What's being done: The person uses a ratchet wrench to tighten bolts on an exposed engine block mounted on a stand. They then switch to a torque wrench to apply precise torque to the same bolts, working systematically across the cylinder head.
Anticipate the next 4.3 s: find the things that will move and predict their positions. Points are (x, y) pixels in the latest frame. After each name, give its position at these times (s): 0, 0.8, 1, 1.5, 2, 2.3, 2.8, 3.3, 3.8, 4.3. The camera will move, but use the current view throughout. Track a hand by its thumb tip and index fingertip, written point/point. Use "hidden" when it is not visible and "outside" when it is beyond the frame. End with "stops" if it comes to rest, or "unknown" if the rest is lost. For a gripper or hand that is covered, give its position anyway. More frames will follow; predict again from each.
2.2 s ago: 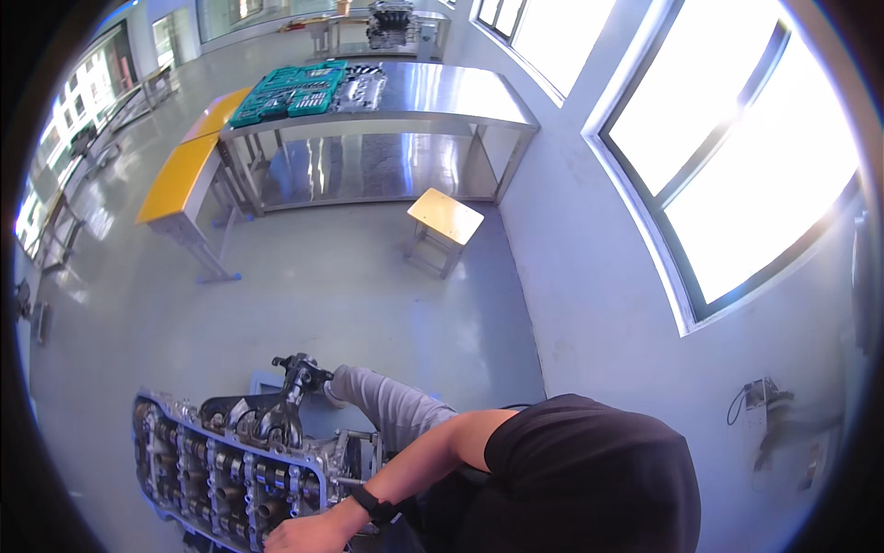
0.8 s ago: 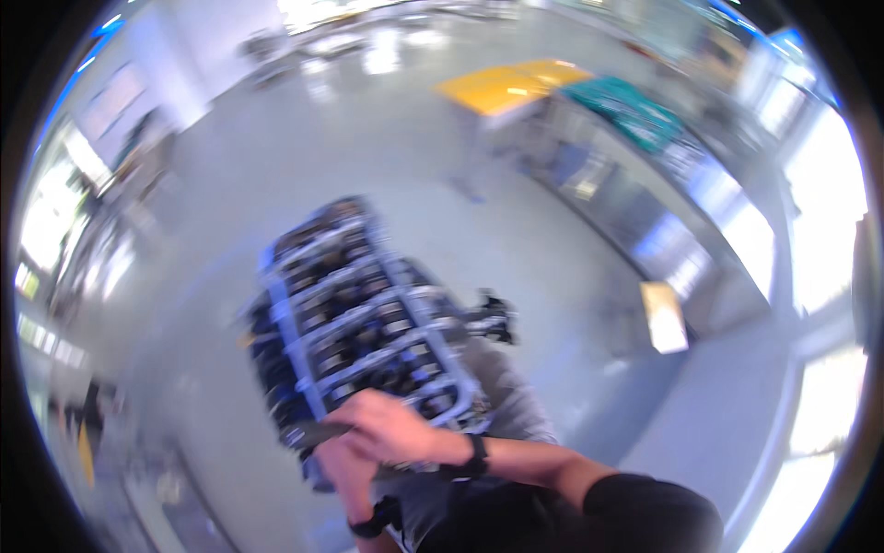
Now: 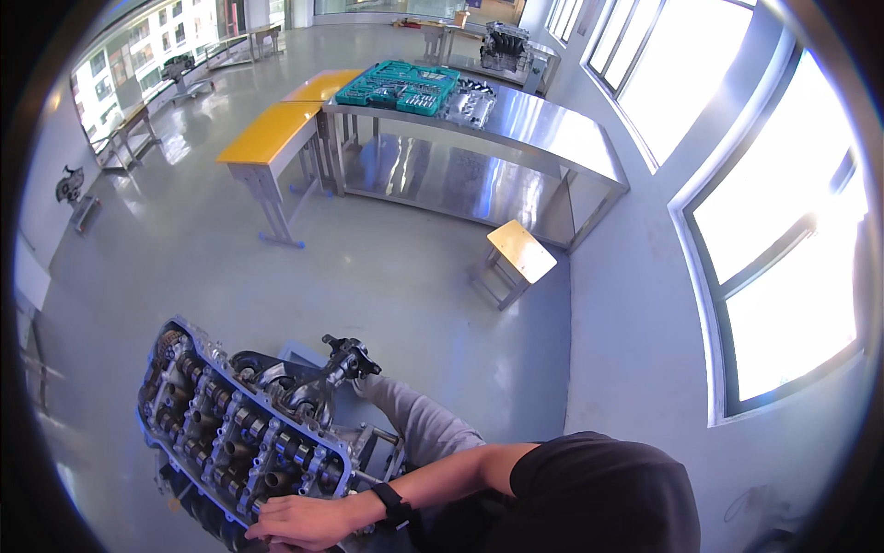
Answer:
black-handled socket wrench: (251, 549) (256, 551) outside (245, 551) outside (253, 552) (251, 525) (274, 547) (284, 520) (267, 495)
left hand: (299, 524)/(284, 526) (300, 524)/(286, 526) (301, 525)/(287, 527) (300, 527)/(286, 529) (301, 528)/(288, 531) (304, 527)/(291, 528) (301, 519)/(287, 521) (310, 527)/(299, 523) (315, 515)/(295, 508) (299, 509)/(285, 508)
right hand: (285, 551)/(261, 539) (284, 549)/(254, 533) (286, 548)/(262, 535) (278, 549)/(254, 534) (282, 549)/(252, 537) (283, 545)/(249, 529) (275, 550)/(248, 534) (290, 534)/(258, 528) (299, 527)/(274, 520) (279, 516)/(266, 506)

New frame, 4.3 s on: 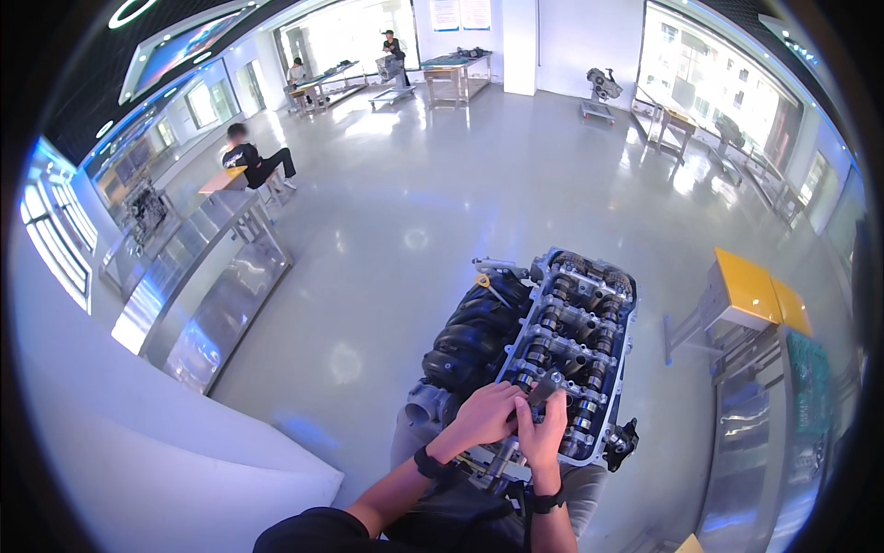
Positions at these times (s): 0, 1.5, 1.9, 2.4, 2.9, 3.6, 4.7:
black-handled socket wrench: (541, 391) (542, 410) (546, 411) (543, 410) (540, 410) (506, 394) (498, 390)
left hand: (521, 416)/(523, 404) (523, 428)/(527, 412) (523, 428)/(529, 413) (521, 423)/(526, 411) (519, 424)/(524, 411) (510, 424)/(521, 409) (499, 425)/(507, 410)

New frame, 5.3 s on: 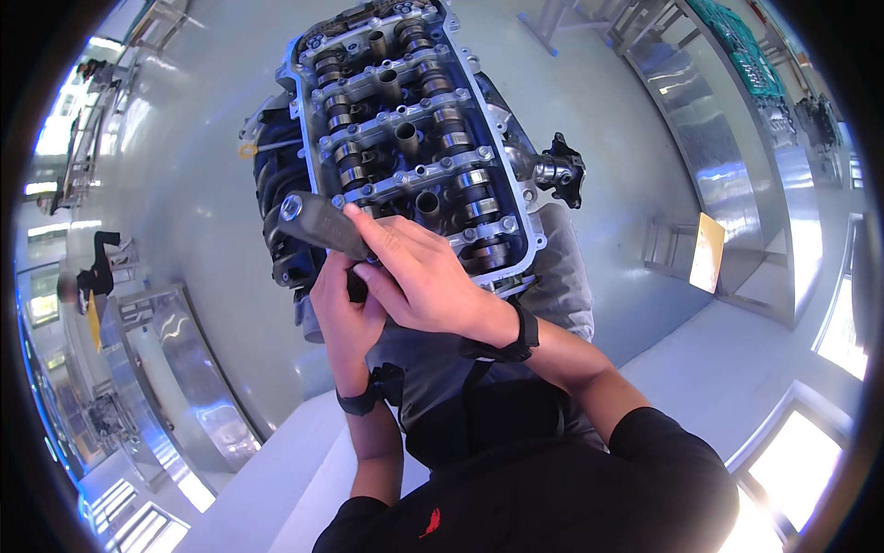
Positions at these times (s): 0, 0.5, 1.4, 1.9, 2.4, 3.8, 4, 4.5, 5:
black-handled socket wrench: (336, 232) (319, 266) (331, 283) (329, 277) (493, 203) (480, 96) (481, 93) (480, 78) (431, 91)
left hand: (382, 275)/(365, 252) (381, 278)/(364, 257) (389, 274)/(376, 257) (396, 269)/(380, 248) (400, 261)/(386, 248) (399, 263)/(396, 255) (400, 261)/(397, 255) (398, 262)/(394, 255) (419, 172)/(387, 125)
right hand: (368, 269)/(350, 210) (367, 277)/(344, 234) (373, 275)/(353, 235) (369, 273)/(349, 241) (428, 229)/(441, 184) (449, 142)/(466, 104) (449, 142)/(471, 104) (455, 139)/(450, 102) (455, 146)/(440, 112)

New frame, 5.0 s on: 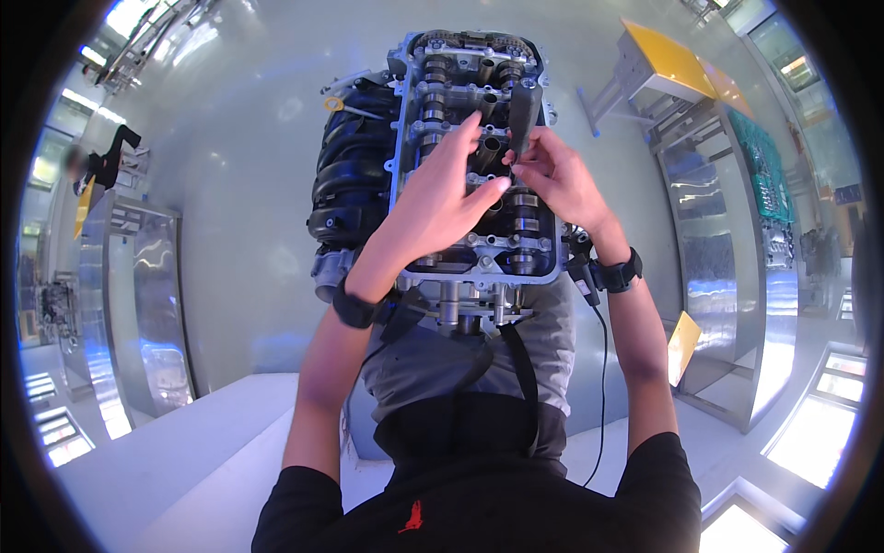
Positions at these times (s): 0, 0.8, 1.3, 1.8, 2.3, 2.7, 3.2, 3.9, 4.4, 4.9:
black-handled socket wrench: (522, 124) (537, 124) (539, 127) (552, 140) (555, 137) (552, 131) (561, 139) (559, 135) (559, 152) (559, 152)
left hand: (503, 176)/(492, 132) (544, 150)/(541, 131) (549, 156)/(544, 137) (556, 170)/(550, 143) (553, 162)/(549, 138) (552, 168)/(538, 140) (556, 166)/(548, 137) (553, 167)/(541, 139) (551, 170)/(549, 140) (545, 170)/(544, 144)

